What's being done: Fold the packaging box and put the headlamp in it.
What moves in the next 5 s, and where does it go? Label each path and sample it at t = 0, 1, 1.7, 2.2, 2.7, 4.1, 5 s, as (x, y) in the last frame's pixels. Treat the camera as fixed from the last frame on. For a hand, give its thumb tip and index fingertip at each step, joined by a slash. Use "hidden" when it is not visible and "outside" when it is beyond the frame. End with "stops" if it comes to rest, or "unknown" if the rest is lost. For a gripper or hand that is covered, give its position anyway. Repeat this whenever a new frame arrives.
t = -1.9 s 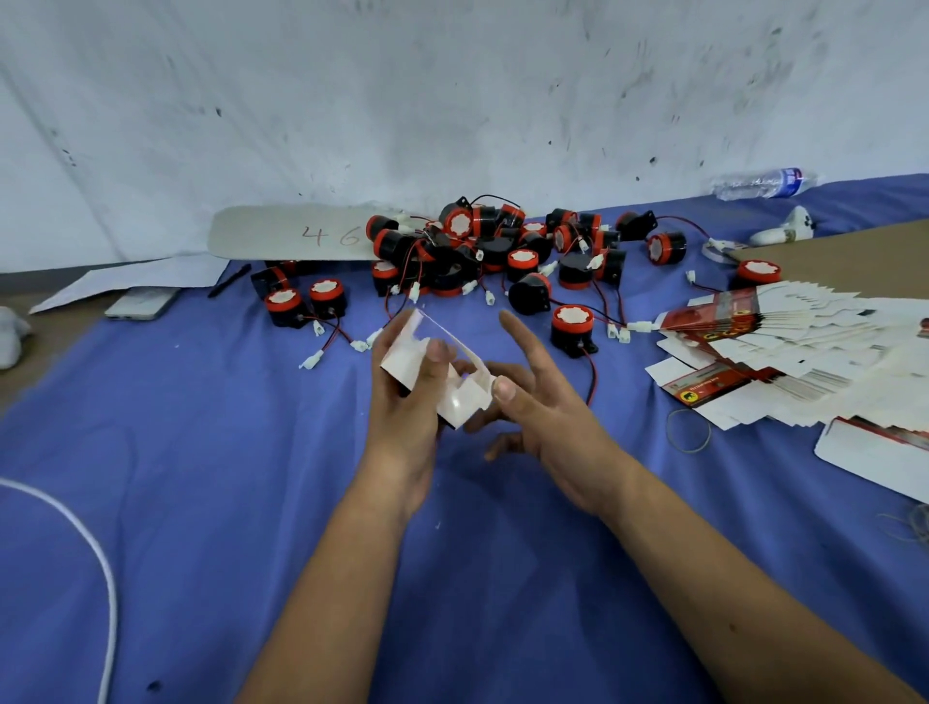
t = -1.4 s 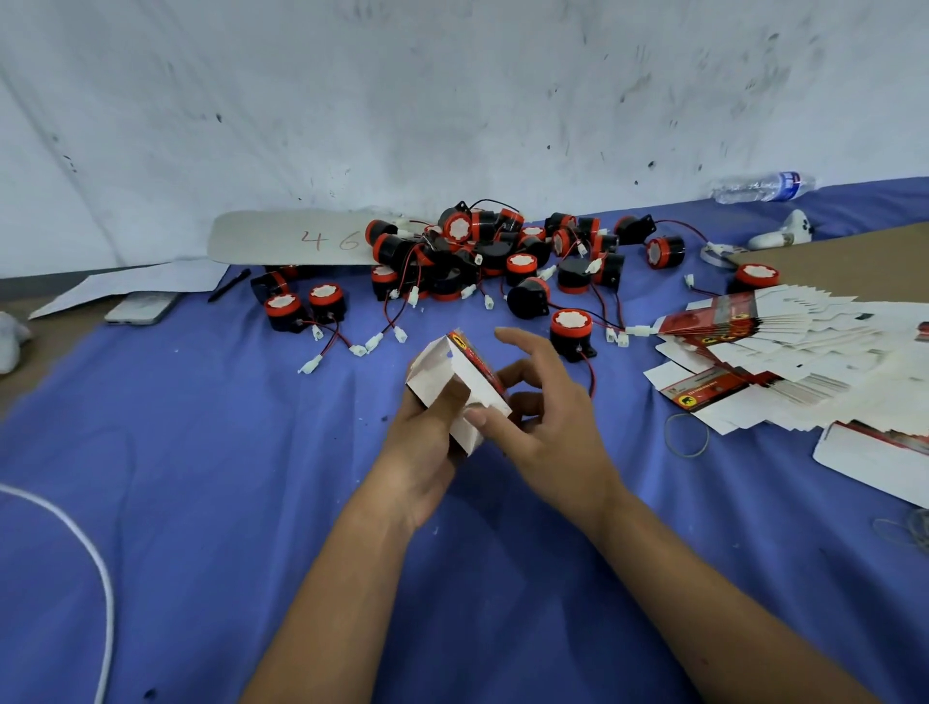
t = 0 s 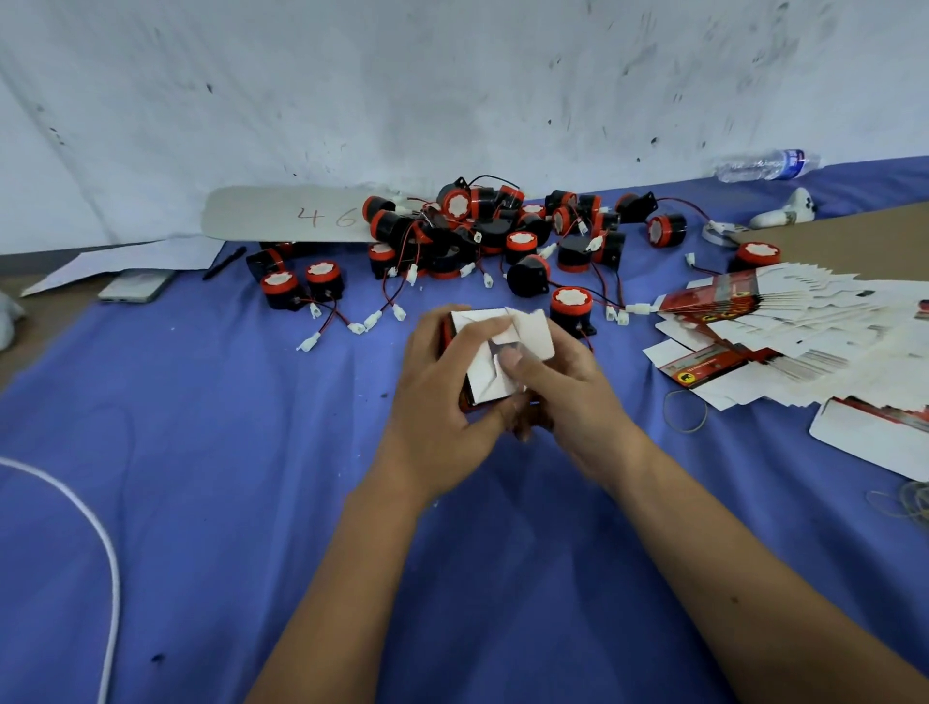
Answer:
red and white packaging box: (491, 357) (495, 367) (505, 367) (480, 370) (459, 372) (459, 374) (477, 391)
left hand: (518, 391)/(505, 326) (528, 407)/(472, 297) (540, 419)/(489, 313) (472, 363)/(446, 331) (415, 379)/(413, 331) (449, 352)/(458, 379) (482, 389)/(474, 379)
right hand: (503, 351)/(490, 329) (497, 352)/(490, 330) (514, 359)/(503, 336) (527, 346)/(504, 338) (529, 334)/(560, 293) (476, 379)/(465, 377) (475, 355)/(475, 356)

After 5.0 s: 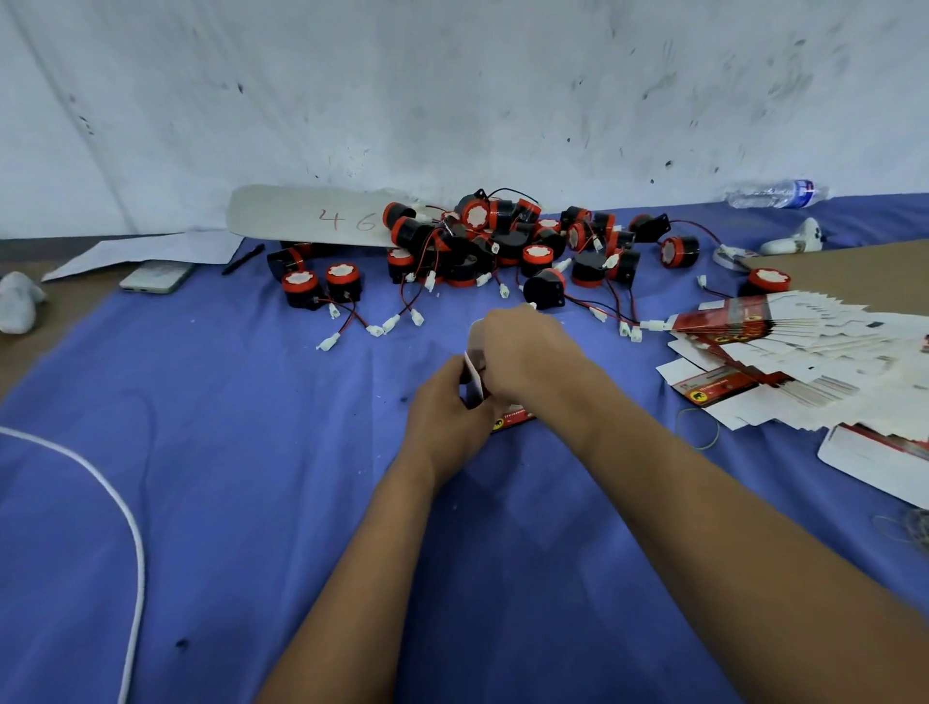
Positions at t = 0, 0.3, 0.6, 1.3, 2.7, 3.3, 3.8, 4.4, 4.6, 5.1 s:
red and white packaging box: (496, 399) (499, 398) (522, 396) (530, 387) (551, 386) (541, 387) (533, 374) (550, 347) (549, 346) (550, 379)
red and black wired headlamp: hidden hidden hidden (519, 388) (551, 380) hidden hidden hidden hidden hidden
left hand: (501, 397)/(494, 387) (504, 398)/(497, 385) (515, 397)/(506, 377) (522, 377)/(496, 385) (526, 374)/(527, 378) (525, 372)/(522, 379) (530, 357)/(527, 376) (527, 376)/(529, 384) (527, 371)/(540, 374) (530, 385)/(537, 381)
right hand: (496, 364)/(497, 364) (490, 361)/(498, 359) (505, 384)/(524, 357) (560, 318)/(580, 337) (575, 340)/(581, 344) (579, 332)/(565, 332) (558, 343)/(547, 351) (492, 329)/(523, 367) (512, 329)/(521, 359) (530, 389)/(522, 376)

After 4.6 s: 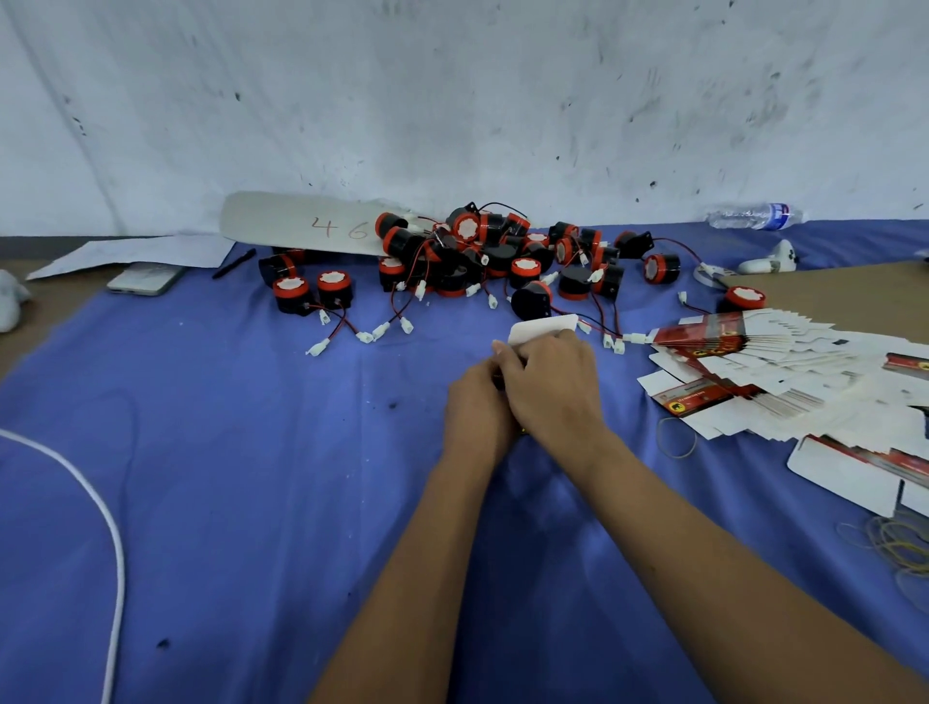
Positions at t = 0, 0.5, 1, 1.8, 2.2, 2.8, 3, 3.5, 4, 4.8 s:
red and white packaging box: (534, 356) (535, 388) (540, 390) (533, 386) (537, 392) (535, 392) (538, 392) (536, 389) (589, 380) (532, 404)
left hand: (513, 380)/(525, 383) (515, 394)/(522, 390) (519, 386)/(529, 385) (526, 418)/(527, 393) (533, 424)/(531, 392) (534, 419)/(534, 389) (537, 421)/(531, 389) (510, 363)/(526, 384) (522, 358)/(526, 379) (512, 385)/(525, 369)
right hand: (499, 339)/(507, 368) (515, 397)/(507, 384) (524, 370)/(520, 379) (516, 384)/(511, 392) (530, 393)/(529, 386) (529, 386)/(531, 393) (528, 392)/(528, 404) (542, 394)/(539, 418) (631, 318)/(608, 317) (545, 383)/(537, 376)

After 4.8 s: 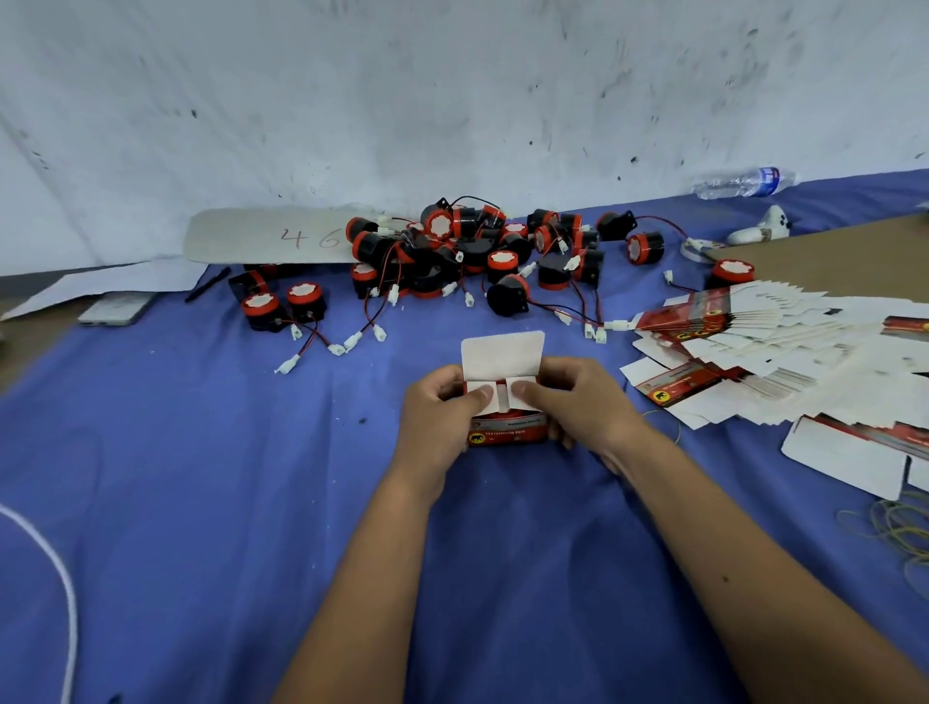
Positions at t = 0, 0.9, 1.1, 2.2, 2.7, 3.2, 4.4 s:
red and white packaging box: (505, 406) (493, 425) (494, 423) (485, 423) (485, 419) (482, 417) outside
left hand: (482, 388)/(494, 371) (480, 430)/(481, 394) (482, 436)/(483, 394) (482, 456)/(475, 374) (468, 430)/(465, 401) (471, 425)/(476, 403) outside
right hand: (518, 382)/(509, 376) (496, 429)/(493, 393) (497, 437)/(496, 397) (491, 415)/(470, 387) (512, 407)/(504, 400) (499, 410)/(497, 407) outside

